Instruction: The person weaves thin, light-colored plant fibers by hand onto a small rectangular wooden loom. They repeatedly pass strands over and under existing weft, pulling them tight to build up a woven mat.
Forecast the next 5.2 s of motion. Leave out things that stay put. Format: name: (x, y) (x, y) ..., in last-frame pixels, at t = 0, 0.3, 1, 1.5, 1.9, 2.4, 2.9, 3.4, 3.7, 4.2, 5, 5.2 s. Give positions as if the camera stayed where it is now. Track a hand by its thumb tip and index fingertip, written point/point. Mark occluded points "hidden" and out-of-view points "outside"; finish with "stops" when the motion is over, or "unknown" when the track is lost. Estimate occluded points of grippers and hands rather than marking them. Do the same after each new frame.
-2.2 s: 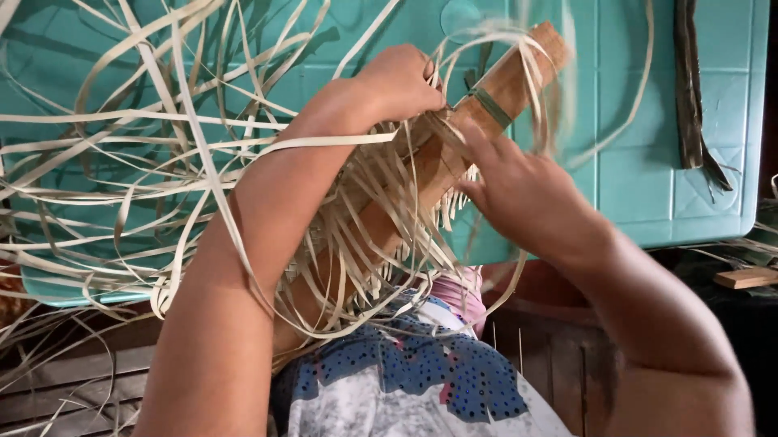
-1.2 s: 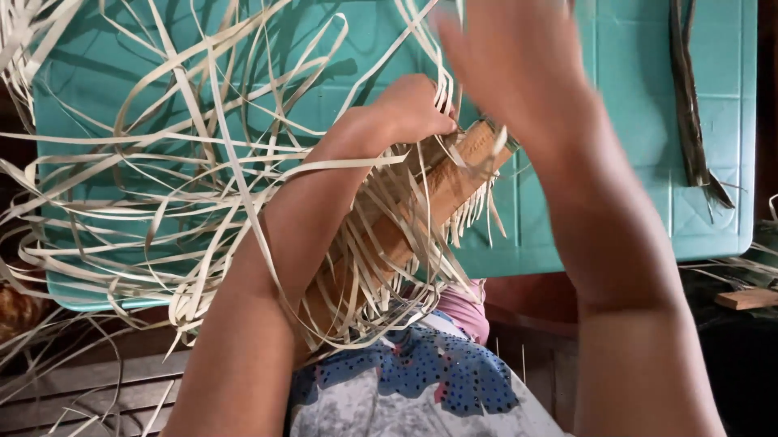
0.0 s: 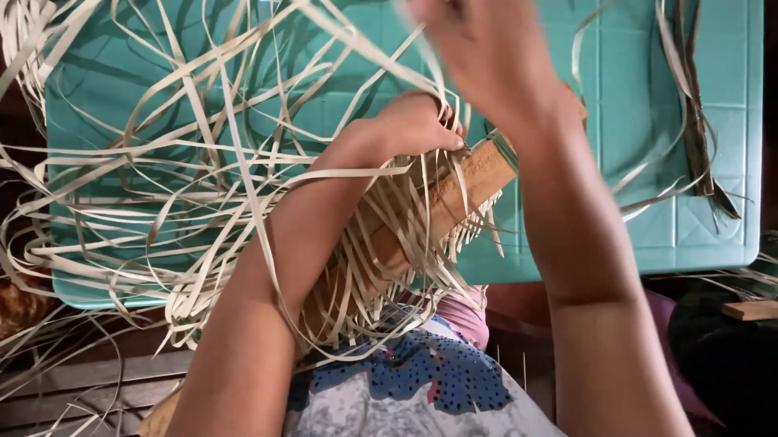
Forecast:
wooden loom with woven fiber mat: (395, 231) (391, 228) (389, 241) (391, 238) (403, 237) (386, 244) (392, 234) (401, 226) (403, 208) (405, 220) stops
left hand: (459, 144)/(454, 146) (466, 120)/(439, 135) (355, 217)/(319, 242) (495, 358)/(542, 284) (425, 273)/(435, 232) (405, 407)/(369, 419) (439, 184)/(425, 184) (472, 112)/(476, 103) (412, 253)/(401, 252) (453, 114)/(445, 130) (435, 118)/(442, 138) (441, 122)/(441, 140)
right hand: (417, 19)/(438, 33) (468, 134)/(470, 137) (466, 133)/(468, 131) (469, 134)/(472, 136) (470, 134)/(467, 130) (473, 135)/(474, 136) (469, 136)/(468, 124) (471, 139)/(479, 136) (468, 140)/(471, 128) (469, 141)/(476, 130) (475, 137)/(472, 140) (475, 134)/(471, 137)

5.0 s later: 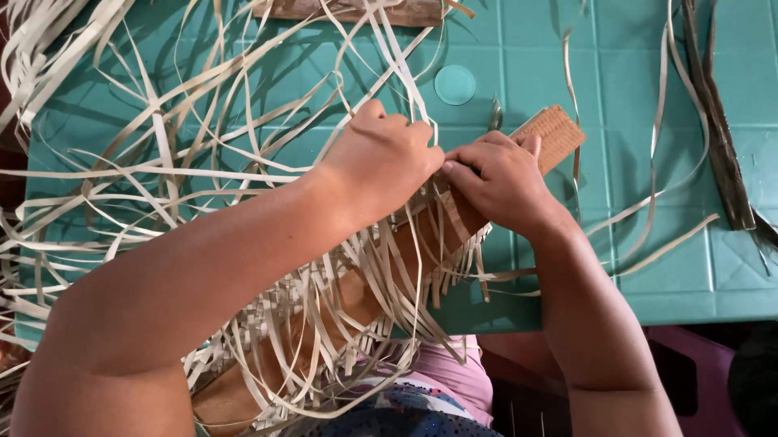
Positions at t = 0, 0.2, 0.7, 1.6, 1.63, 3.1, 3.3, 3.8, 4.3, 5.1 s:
left hand: (398, 148)/(406, 169) (404, 152)/(404, 171) (414, 149)/(404, 161) (423, 159)/(423, 169) (414, 157)/(416, 171) (410, 162)/(413, 181) (413, 160)/(416, 174) (425, 153)/(424, 160) (418, 151)/(423, 156) (419, 154)/(420, 168)
right hand: (447, 166)/(445, 171) (445, 164)/(444, 167) (446, 168)/(441, 164) (450, 164)/(455, 179) (452, 165)/(460, 181) (449, 162)/(448, 174) stops

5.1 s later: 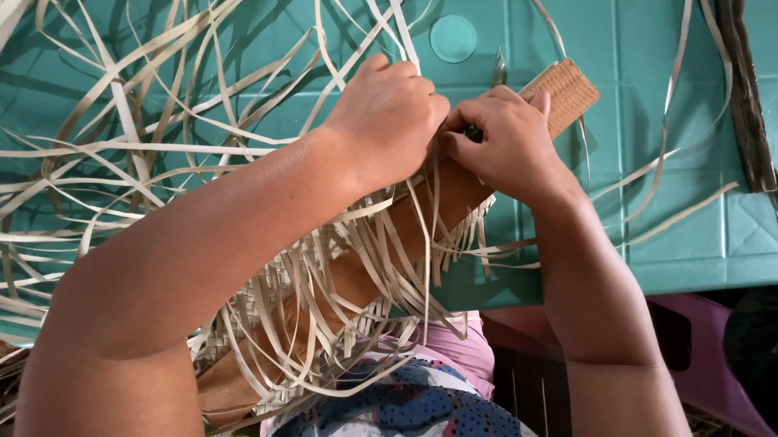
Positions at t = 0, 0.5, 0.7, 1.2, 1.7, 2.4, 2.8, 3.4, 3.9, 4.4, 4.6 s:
left hand: (415, 122)/(416, 137) (411, 126)/(417, 141) (415, 128)/(418, 139) (414, 127)/(420, 141) (424, 130)/(423, 149) (403, 113)/(407, 148) (441, 136)/(420, 138) (426, 111)/(425, 127) (412, 130)/(407, 159) (398, 135)/(404, 149) (351, 120)/(371, 133)

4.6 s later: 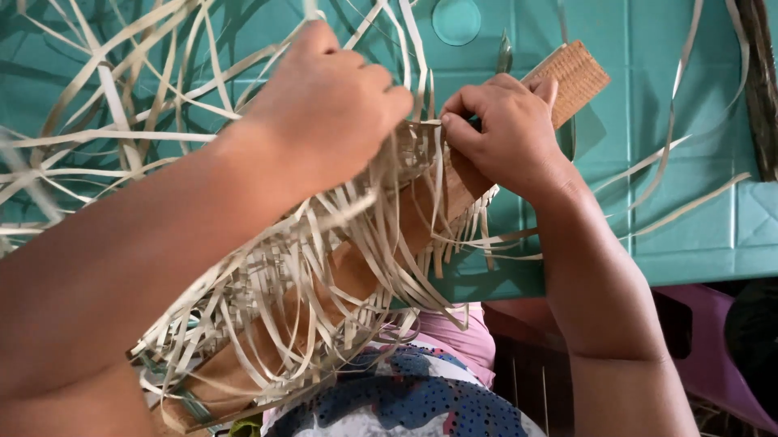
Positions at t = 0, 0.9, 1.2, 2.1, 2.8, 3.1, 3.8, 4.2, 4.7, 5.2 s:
wooden loom with woven fiber mat: (373, 233) (367, 242) (368, 242) (371, 241) (370, 241) (369, 243) (364, 251) (359, 251) (355, 254) (360, 250)
thin pale fiber strand: hidden hidden hidden hidden hidden hidden hidden (479, 199) (474, 191) (487, 153)
left hand: (348, 105)/(369, 119) (415, 115)/(405, 129) (403, 121)/(398, 127) (429, 119)/(417, 103) (429, 120)/(423, 131) (433, 117)/(423, 128) (429, 126)/(422, 139) (428, 128)/(424, 147) (419, 126)/(419, 147) (428, 124)/(422, 137)
right hand: (450, 114)/(451, 129) (450, 115)/(448, 128) (450, 120)/(449, 129) (453, 118)/(446, 128) (450, 120)/(449, 125) (450, 134)/(452, 122) (453, 173)/(449, 149) (435, 151)/(444, 146) (430, 147)/(430, 149) (434, 118)/(436, 118)

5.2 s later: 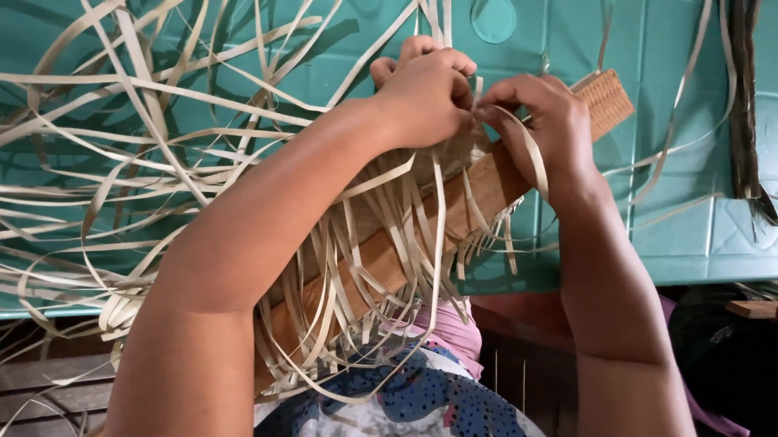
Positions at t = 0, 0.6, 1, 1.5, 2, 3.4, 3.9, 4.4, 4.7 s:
thin pale fiber strand: (532, 148) (546, 176) (529, 156) (511, 148) (530, 154) (565, 128) (566, 9) (526, 31) (536, 15)
left hand: (472, 115)/(464, 128) (471, 118)/(461, 127) (485, 123)/(462, 129) (483, 120)/(460, 131) (473, 122)/(464, 126) (475, 109)/(445, 133) (471, 112)/(458, 132) (461, 125)/(461, 135) (465, 124)/(465, 130)
right hand: (483, 110)/(485, 109) (479, 145)/(487, 144) (484, 111)/(490, 113) (487, 110)/(497, 106) (481, 126)/(496, 97) (721, 3)/(715, 7) (501, 98)/(501, 95) outside/(569, 16) (491, 124)/(503, 122)

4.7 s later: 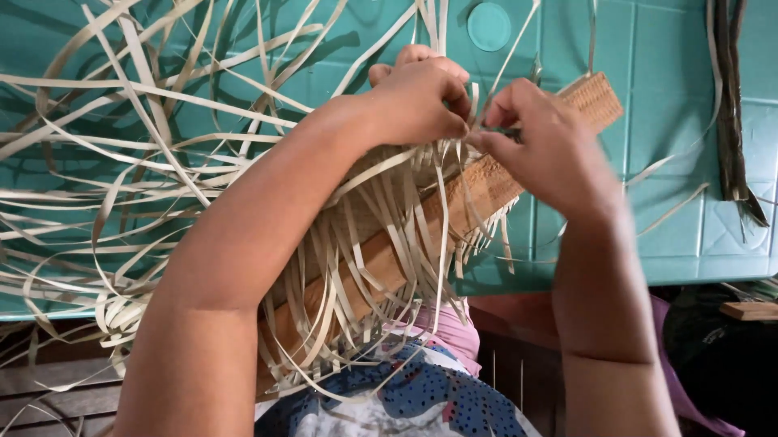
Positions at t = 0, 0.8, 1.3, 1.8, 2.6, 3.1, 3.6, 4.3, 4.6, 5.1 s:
wooden loom with woven fiber mat: (387, 235) (391, 236) (393, 235) (392, 235) (409, 227) (394, 230) (384, 230) (370, 236) stops
left hand: (459, 130)/(460, 136) (459, 119)/(445, 120) (463, 101)/(416, 107) (466, 100)/(401, 129) (453, 112)/(451, 123) (442, 111)/(440, 120) (432, 112)/(428, 123) (429, 113)/(416, 129) (431, 113)/(421, 131) (423, 116)/(411, 127)
right hand: (484, 129)/(496, 128) (490, 136)/(504, 126) (496, 135)/(495, 128) (494, 131)/(492, 129) (497, 132)/(496, 122) (483, 124)/(486, 115) (473, 117)/(476, 111) (436, 135)/(448, 131) (430, 156)/(444, 159) (450, 224)/(456, 236)

